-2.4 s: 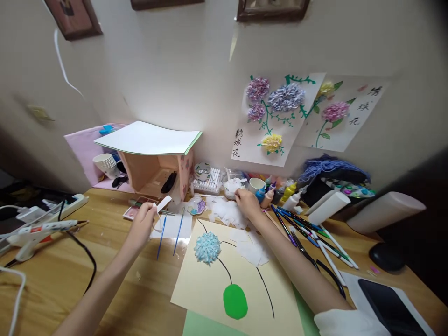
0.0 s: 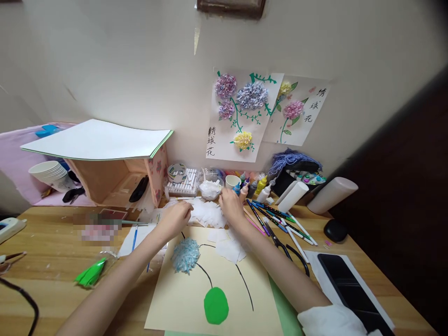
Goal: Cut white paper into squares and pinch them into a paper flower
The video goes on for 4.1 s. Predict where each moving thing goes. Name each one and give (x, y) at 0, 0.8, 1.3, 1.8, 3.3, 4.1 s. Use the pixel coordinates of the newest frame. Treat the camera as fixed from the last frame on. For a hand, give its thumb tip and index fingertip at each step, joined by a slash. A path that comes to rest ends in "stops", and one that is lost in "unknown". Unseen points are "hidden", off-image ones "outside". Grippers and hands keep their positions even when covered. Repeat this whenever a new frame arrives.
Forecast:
small white paper square: hidden hidden hidden (232, 225) (229, 234) (230, 235)
left hand: (188, 211)/(193, 213) (185, 231)/(189, 232) unknown
right hand: (222, 197)/(220, 196) (210, 194)/(209, 191) (218, 223)/(213, 224) (235, 227)/(231, 227) (231, 233)/(231, 235) (230, 237)/(229, 239)

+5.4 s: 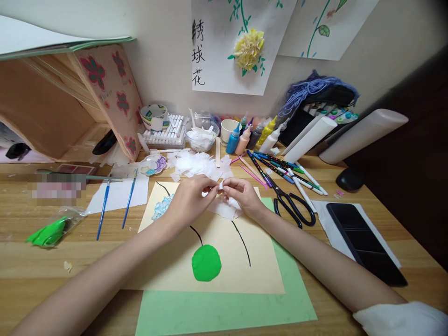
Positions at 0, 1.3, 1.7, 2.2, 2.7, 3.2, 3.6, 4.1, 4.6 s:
left hand: (216, 189)/(220, 192) (219, 188)/(222, 193) (217, 190)/(219, 192) (219, 191)/(220, 193) (218, 190)/(218, 193) (219, 188)/(217, 192) (221, 191)/(219, 187) (218, 192)/(214, 184) (219, 191)/(214, 186)
right hand: (222, 189)/(221, 191) (221, 187)/(222, 190) (221, 190)/(221, 191) (220, 190)/(221, 193) (219, 191)/(220, 192) (218, 194)/(221, 193) (219, 192)/(221, 192) (218, 195)/(220, 194) (217, 198)/(220, 195)

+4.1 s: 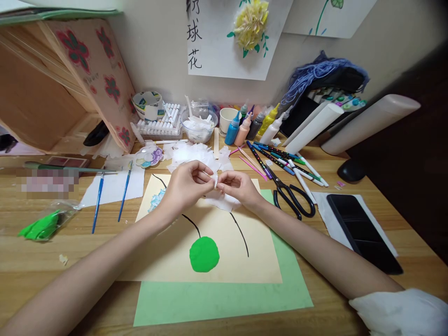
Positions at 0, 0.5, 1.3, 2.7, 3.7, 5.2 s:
small white paper square: (216, 180) (215, 180) (217, 183) (205, 186) (191, 167) (186, 177)
left hand: (216, 184)/(211, 176) (217, 183)/(212, 178) (215, 205)/(222, 186) (124, 238)/(125, 227) (184, 168)/(187, 165) (183, 179)/(185, 183)
right hand: (215, 187)/(218, 186) (215, 190)/(218, 187) (218, 188)/(225, 188) (210, 191)/(216, 188) (197, 170)/(199, 169) (192, 179)/(192, 181)

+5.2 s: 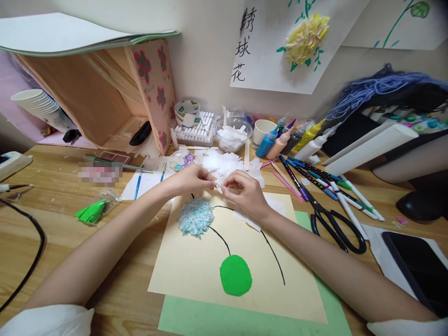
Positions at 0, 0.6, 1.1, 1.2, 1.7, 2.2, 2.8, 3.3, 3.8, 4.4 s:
small white paper square: (218, 185) (220, 185) (221, 185) (221, 185) (220, 185) (223, 179) (218, 181) (220, 182) (220, 180) (238, 170)
left hand: (217, 187)/(216, 191) (219, 188)/(218, 192) (219, 188)/(218, 191) (219, 189)/(219, 191) (219, 188)/(216, 191) (216, 184)/(213, 187) (218, 181)/(214, 186) (222, 182)/(219, 187) (219, 182)/(216, 188) (213, 178)/(210, 182)
right hand: (224, 188)/(224, 189) (224, 185)/(225, 187) (224, 185)/(226, 187) (225, 184)/(226, 187) (225, 184)/(226, 187) (231, 177)/(232, 180) (225, 183)/(221, 181) (223, 185)/(218, 184) (225, 183)/(222, 185) (243, 167)/(241, 174)

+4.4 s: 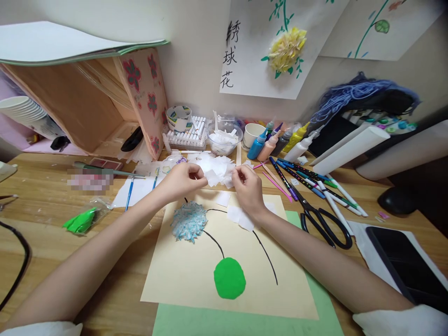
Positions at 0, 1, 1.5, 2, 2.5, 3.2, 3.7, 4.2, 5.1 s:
small white paper square: (230, 174) (213, 183) (213, 183) (214, 185) (215, 185) (217, 185) (216, 179) (226, 174) (221, 193)
left hand: (205, 182)/(202, 186) (213, 180)/(209, 185) (210, 183)/(207, 186) (210, 185)/(207, 187) (213, 185)/(212, 187) (219, 186)/(218, 189) (211, 179)/(212, 182) (195, 171)/(197, 176) (212, 185)/(208, 190)
right hand: (235, 171)/(232, 177) (217, 184)/(210, 182) (216, 184)/(213, 184) (216, 185)/(216, 185) (216, 184)/(217, 186) (218, 184)/(219, 186) (222, 181)/(224, 182) (231, 174)/(232, 174) (227, 193)/(226, 195)

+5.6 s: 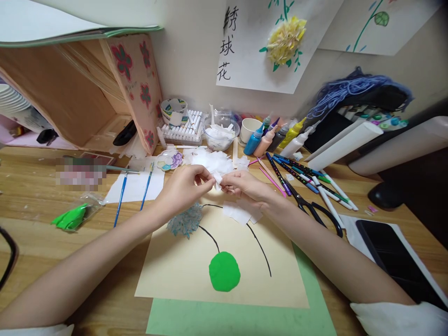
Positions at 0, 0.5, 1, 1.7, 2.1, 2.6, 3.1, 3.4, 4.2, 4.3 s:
small white paper square: (218, 180) (219, 180) (218, 180) (224, 174) (220, 179) (217, 175) (226, 173) (220, 179) stops
left hand: (215, 181)/(213, 185) (219, 184)/(217, 186) (213, 182)/(211, 188) (210, 180)/(205, 185) (215, 182)/(209, 188) (213, 179)/(205, 188) (205, 177)/(198, 182) (217, 180)/(212, 182) stops
right hand: (219, 183)/(224, 189) (220, 182)/(224, 186) (221, 180)/(225, 184) (228, 179)/(235, 184) (223, 178)/(228, 184) (222, 176)/(223, 178) (229, 171)/(232, 174) (223, 180)/(223, 186) stops

